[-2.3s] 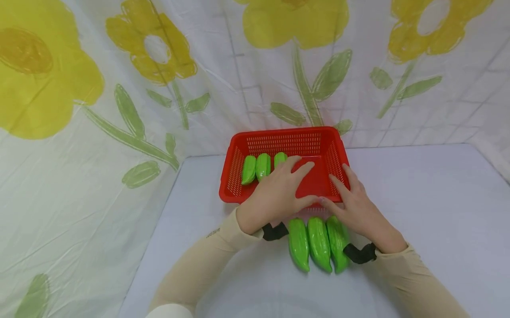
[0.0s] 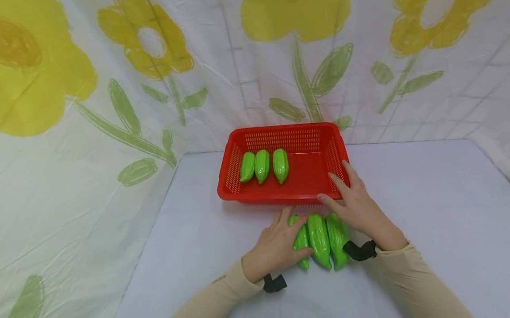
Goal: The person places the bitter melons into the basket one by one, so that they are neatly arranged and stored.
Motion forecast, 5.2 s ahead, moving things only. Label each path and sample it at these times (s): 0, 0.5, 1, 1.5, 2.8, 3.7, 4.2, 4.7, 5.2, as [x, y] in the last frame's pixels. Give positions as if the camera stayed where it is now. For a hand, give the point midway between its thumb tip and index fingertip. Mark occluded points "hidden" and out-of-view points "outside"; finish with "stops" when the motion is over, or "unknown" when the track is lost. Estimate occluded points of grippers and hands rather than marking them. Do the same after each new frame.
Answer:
green bitter melon: [300, 240] [301, 241] [300, 241] [297, 241] [295, 202] [293, 171] [295, 162] [298, 159] [300, 159]
left hand: [308, 234] [308, 235] [305, 236] [303, 236] [304, 198] [299, 164] [301, 154] [304, 152] [307, 153]

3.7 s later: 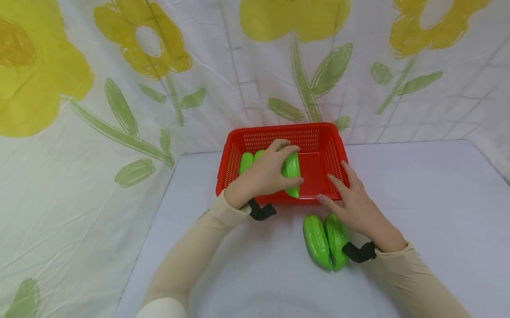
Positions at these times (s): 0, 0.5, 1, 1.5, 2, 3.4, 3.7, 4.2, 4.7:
green bitter melon: [292, 172] [294, 162] [297, 158] [299, 158] [298, 162] [292, 173] [293, 174] [293, 171] [292, 165]
left hand: [298, 165] [300, 155] [303, 152] [306, 154] [304, 156] [297, 160] [298, 160] [298, 158] [303, 152]

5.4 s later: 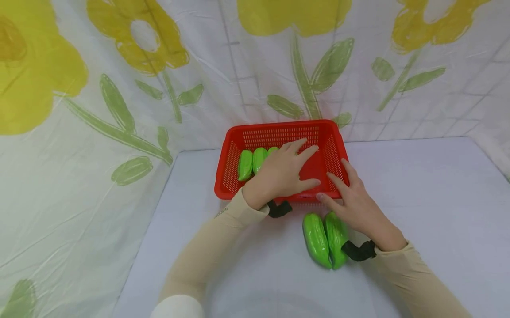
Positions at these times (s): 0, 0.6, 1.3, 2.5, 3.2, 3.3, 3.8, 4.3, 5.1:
green bitter melon: [316, 239] [316, 239] [316, 239] [318, 240] [311, 241] [311, 242] [311, 216] [306, 189] [311, 156]
left hand: [314, 165] [312, 191] [319, 229] [324, 233] [318, 237] [319, 238] [318, 213] [314, 183] [316, 149]

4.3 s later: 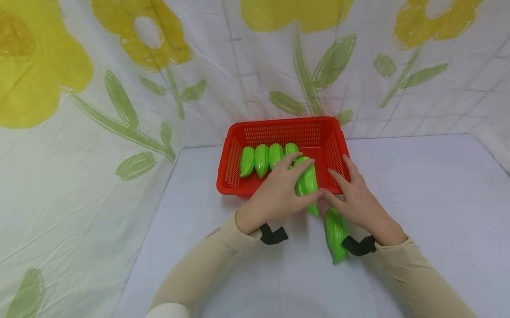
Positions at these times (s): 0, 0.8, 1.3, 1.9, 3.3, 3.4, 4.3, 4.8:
green bitter melon: [307, 184] [313, 151] [313, 148] [315, 162] [311, 173] [311, 173] [307, 159] [307, 159]
left hand: [314, 178] [317, 145] [318, 143] [319, 149] [317, 158] [317, 157] [319, 142] [319, 146]

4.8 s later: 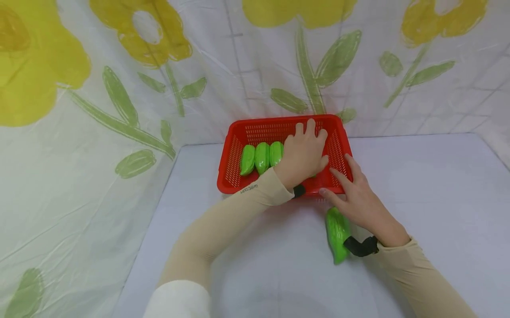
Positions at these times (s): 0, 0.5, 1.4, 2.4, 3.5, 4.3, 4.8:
green bitter melon: [338, 235] [338, 235] [338, 235] [343, 231] [336, 236] [327, 179] [326, 160]
left hand: [321, 145] [325, 167] [340, 235] [349, 237] [344, 247] [333, 182] [330, 155]

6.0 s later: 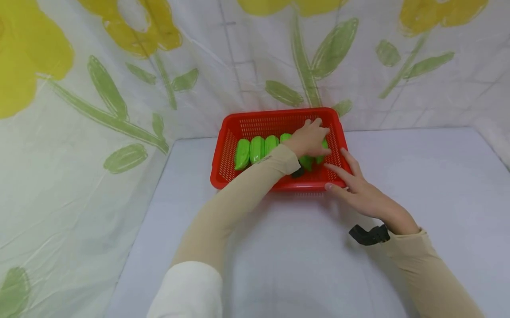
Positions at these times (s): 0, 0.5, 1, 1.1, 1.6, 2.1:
left hand: [328, 143] [329, 145] [328, 144] [328, 143] [319, 134] [305, 137]

